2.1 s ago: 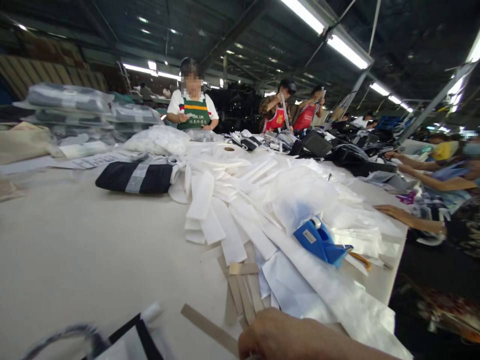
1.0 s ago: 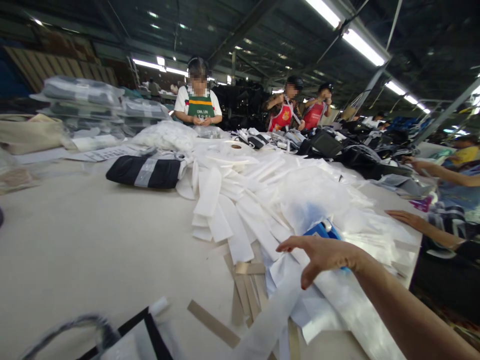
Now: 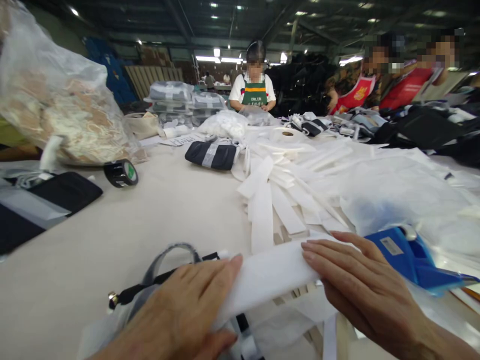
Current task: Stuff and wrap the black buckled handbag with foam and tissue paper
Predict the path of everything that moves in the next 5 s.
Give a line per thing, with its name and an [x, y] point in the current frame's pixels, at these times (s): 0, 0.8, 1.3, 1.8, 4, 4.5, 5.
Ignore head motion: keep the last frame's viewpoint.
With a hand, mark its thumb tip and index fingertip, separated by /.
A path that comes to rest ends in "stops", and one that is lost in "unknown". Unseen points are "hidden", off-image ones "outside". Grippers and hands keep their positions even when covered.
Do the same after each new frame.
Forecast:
black handbag with tissue wrapping: [169, 315] [181, 310] [200, 306] [200, 306] [207, 301] [203, 285] hidden
white foam strip: [274, 272] [327, 321] [359, 350] [339, 339] hidden hidden [256, 280]
left hand: [217, 316]/[232, 267] [242, 303]/[248, 316] [279, 321]/[285, 312] [272, 305]/[265, 297] [244, 301]/[237, 316] [247, 305]/[243, 309] unknown

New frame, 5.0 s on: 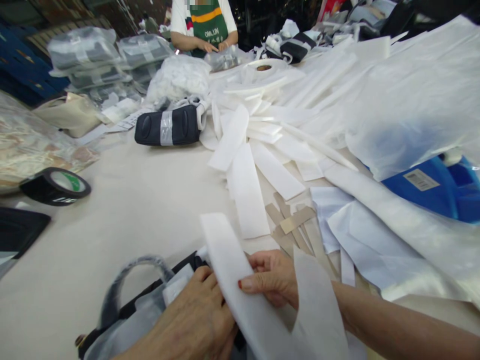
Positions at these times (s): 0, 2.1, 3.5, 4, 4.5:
white foam strip: [244, 290] [271, 331] hidden hidden [249, 331]
right hand: [242, 286]/[237, 276] [258, 320]/[266, 313] unknown

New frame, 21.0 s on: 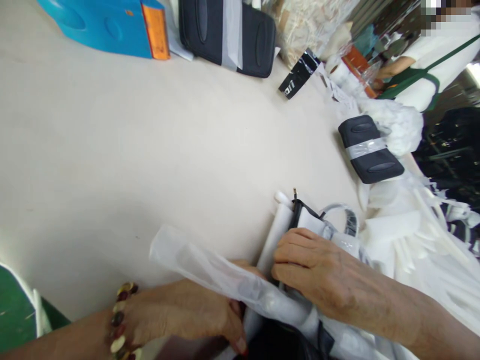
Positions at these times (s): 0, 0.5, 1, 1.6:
black handbag with tissue wrapping: [315, 300] [328, 325] [343, 352] [331, 327]
white foam strip: hidden hidden [255, 305] [265, 282]

